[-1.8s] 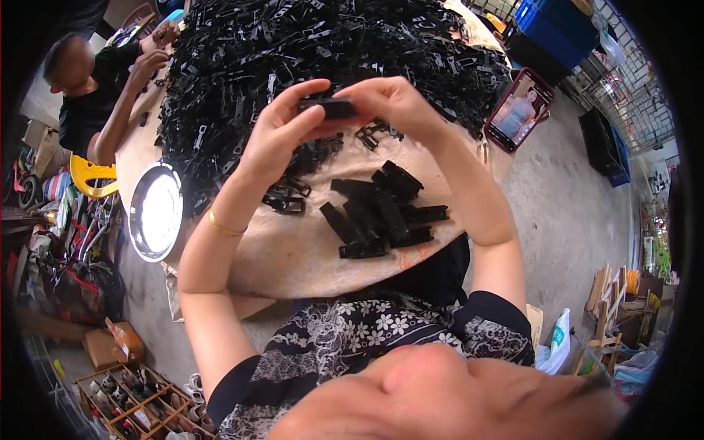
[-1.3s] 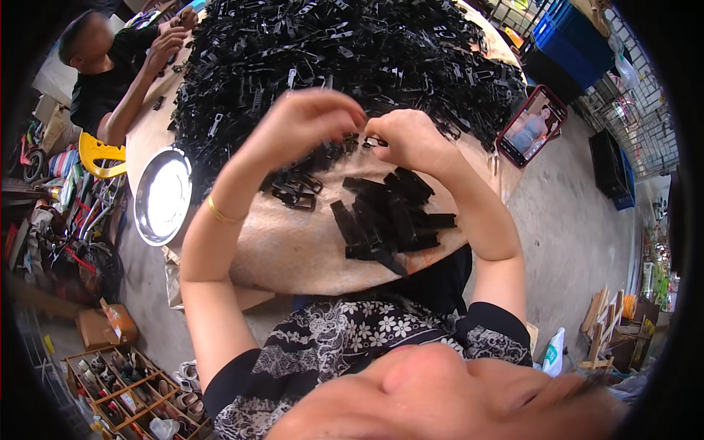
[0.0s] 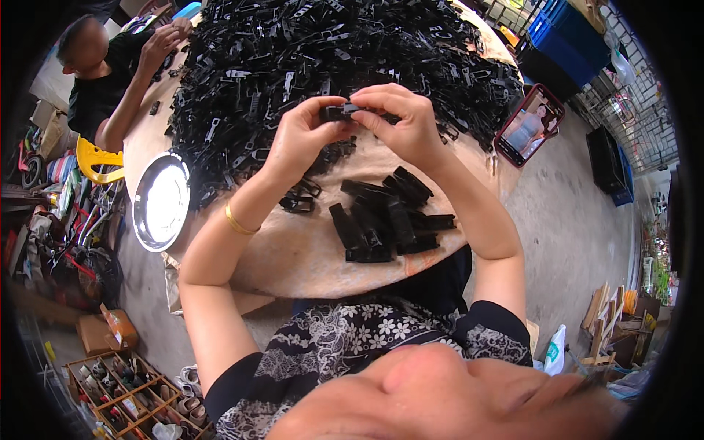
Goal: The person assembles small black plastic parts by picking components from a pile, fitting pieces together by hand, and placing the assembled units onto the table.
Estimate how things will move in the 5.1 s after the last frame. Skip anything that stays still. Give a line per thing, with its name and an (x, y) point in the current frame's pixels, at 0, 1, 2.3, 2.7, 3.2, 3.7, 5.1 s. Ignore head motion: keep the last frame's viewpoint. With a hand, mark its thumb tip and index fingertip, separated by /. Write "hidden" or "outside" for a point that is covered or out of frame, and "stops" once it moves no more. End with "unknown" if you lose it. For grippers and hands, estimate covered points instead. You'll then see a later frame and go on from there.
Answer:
black plastic buckle housing: (339, 112) (337, 116) (351, 117) (345, 111) (341, 112) (337, 112) (354, 248)
left hand: (343, 120)/(345, 101) (326, 105)/(345, 97) (333, 118)/(347, 106) (325, 112)/(338, 101) (324, 113)/(330, 100) (334, 115)/(333, 94) (294, 86)/(291, 75)
right hand: (359, 115)/(357, 101) (351, 127)/(342, 108) (364, 103)/(371, 97) (358, 107)/(368, 113) (352, 118)/(359, 117) (354, 116)/(352, 108) (370, 101)/(372, 100)

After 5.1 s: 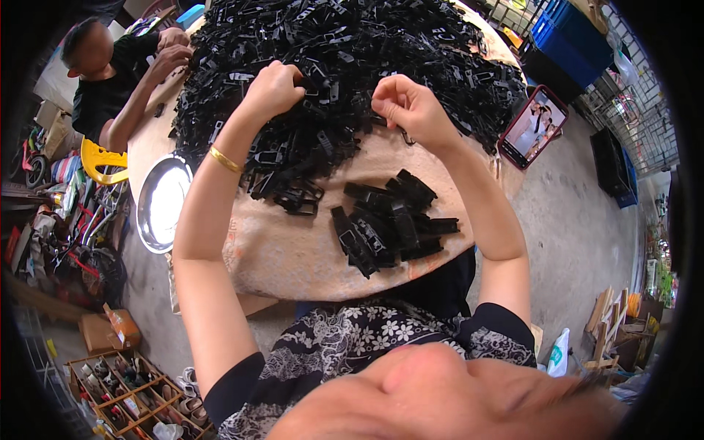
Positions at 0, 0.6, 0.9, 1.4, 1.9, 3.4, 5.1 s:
black plastic buckle housing: (303, 84) (309, 78) (317, 87) (345, 110) (354, 118) (345, 108) (344, 90)
left hand: (298, 89)/(295, 78) (307, 71)/(309, 60) (323, 85)/(319, 72) (340, 100)/(342, 101) (343, 101)/(350, 100) (342, 111)/(351, 96) (319, 88)/(328, 78)
right hand: (374, 105)/(375, 103) (379, 97)/(372, 82) (367, 107)/(364, 93) (368, 105)/(363, 92) (372, 116)/(364, 102) (367, 119)/(365, 104) (375, 99)/(367, 92)

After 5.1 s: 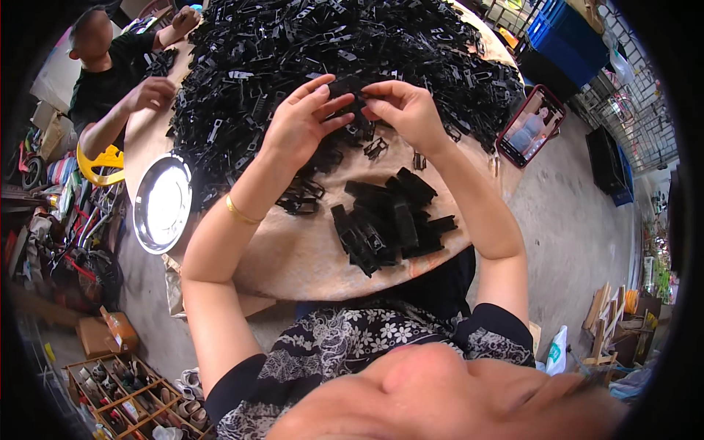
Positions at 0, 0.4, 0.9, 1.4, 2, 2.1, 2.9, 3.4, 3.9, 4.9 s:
black plastic buckle housing: (344, 88) (334, 86) (356, 117) (360, 114) (351, 107) (352, 107) (371, 204) hidden hidden hidden
black plastic buckle housing: hidden hidden hidden hidden hidden hidden hidden (323, 104) (345, 114) (346, 128)
left hand: (320, 86)/(327, 76) (313, 87)/(319, 78) (338, 109)/(349, 103) (337, 109)/(350, 103) (345, 108)/(346, 81) (347, 111)/(347, 80) (306, 178)/(302, 162) (323, 107)/(324, 95) (334, 116)/(341, 102) (336, 124)/(349, 116)
right hand: (375, 97)/(367, 90) (353, 122)/(354, 94) (362, 117)/(356, 102) (362, 123)/(354, 85) (368, 121)/(357, 96) (371, 120)/(359, 101) (390, 147)/(382, 134) (362, 112)/(348, 105) (363, 119)/(367, 108) (364, 133)/(352, 122)

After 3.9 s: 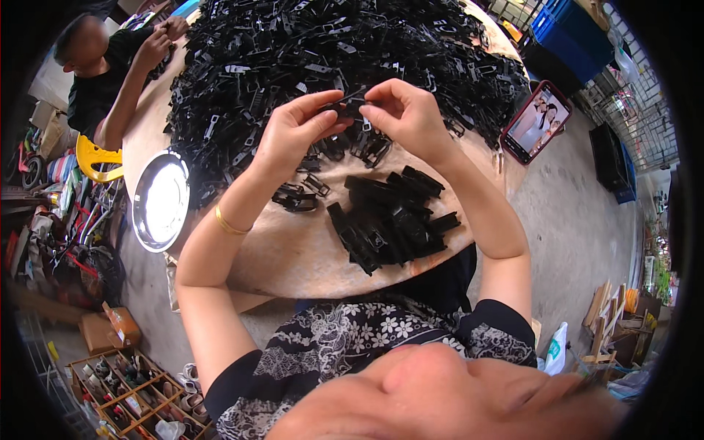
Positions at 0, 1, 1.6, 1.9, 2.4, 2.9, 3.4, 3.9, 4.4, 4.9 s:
black plastic buckle housing: (345, 108) (346, 122) (334, 98) (325, 99) (353, 117) (353, 122) (356, 117) (349, 127) (376, 172) (380, 204)
small black slotted clip: hidden hidden hidden (379, 155) (369, 114) hidden hidden hidden hidden hidden
left hand: (333, 110)/(341, 95) (336, 119)/(349, 109) (308, 92)/(323, 85) (300, 92)/(313, 86) (336, 120)/(342, 104) (337, 128)/(343, 108) (336, 128)/(341, 103) (341, 129)/(345, 100) (365, 172)/(377, 152) (291, 113)/(289, 96)
right hand: (364, 113)/(368, 102) (364, 128)/(352, 116) (375, 104)/(368, 85) (386, 155)/(380, 147) (363, 123)/(363, 108) (359, 127)/(368, 114) (356, 125)/(375, 95) (357, 144)/(346, 124) (385, 116)/(375, 123) (379, 143)/(369, 128)

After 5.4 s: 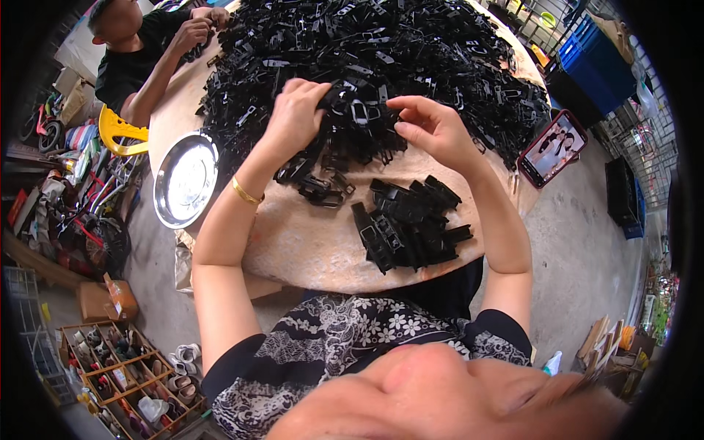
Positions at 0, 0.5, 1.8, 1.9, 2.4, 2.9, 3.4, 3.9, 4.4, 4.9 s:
black plastic buckle housing: hidden (322, 83) (375, 117) (374, 119) (369, 98) (367, 110) (373, 115) (376, 115) (367, 116) (376, 121)
small black slotted clip: hidden hidden hidden hidden hidden (404, 111) (385, 112) (385, 113) hidden hidden
left hand: (322, 110)/(330, 87) (319, 87)/(322, 71) (369, 120)/(374, 104) (369, 121)/(373, 105) (353, 99)/(360, 85) (347, 102)/(357, 96) (355, 113)/(362, 99) (354, 113)/(362, 97) (362, 123)/(361, 99) (374, 126)/(377, 99)
right hand: (400, 129)/(391, 106) (400, 121)/(391, 107) (393, 124)/(394, 110) (389, 128)/(391, 115) (386, 127)/(402, 116) (401, 117)/(397, 107) (392, 117)/(389, 120) (389, 123)/(388, 124) (385, 127)/(387, 128) (395, 126)/(391, 114)

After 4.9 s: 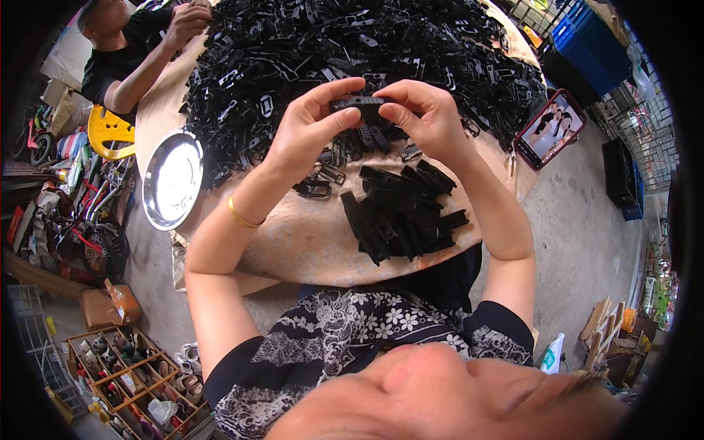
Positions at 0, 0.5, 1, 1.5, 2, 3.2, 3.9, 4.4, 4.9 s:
black plastic buckle housing: (359, 107) (388, 201) hidden hidden hidden hidden hidden hidden hidden
black plastic buckle housing: hidden hidden (292, 67) (355, 104) (359, 107) (363, 111) (359, 105) (382, 137) (369, 114)
left hand: (357, 112)/(359, 83) (378, 190)/(395, 178) (294, 73)/(294, 58) (354, 111)/(356, 91) (356, 112)/(358, 89) (350, 110)/(357, 95) (355, 110)/(357, 79) (368, 135)/(373, 112) (349, 110)/(357, 95)
right hand: (379, 110)/(376, 98) (409, 157)/(403, 142) (380, 115)/(379, 107) (380, 101)/(384, 104) (379, 105)/(390, 111) (383, 112)/(381, 102) (374, 115)/(370, 103) (410, 78)/(379, 103) (390, 112)/(375, 106)

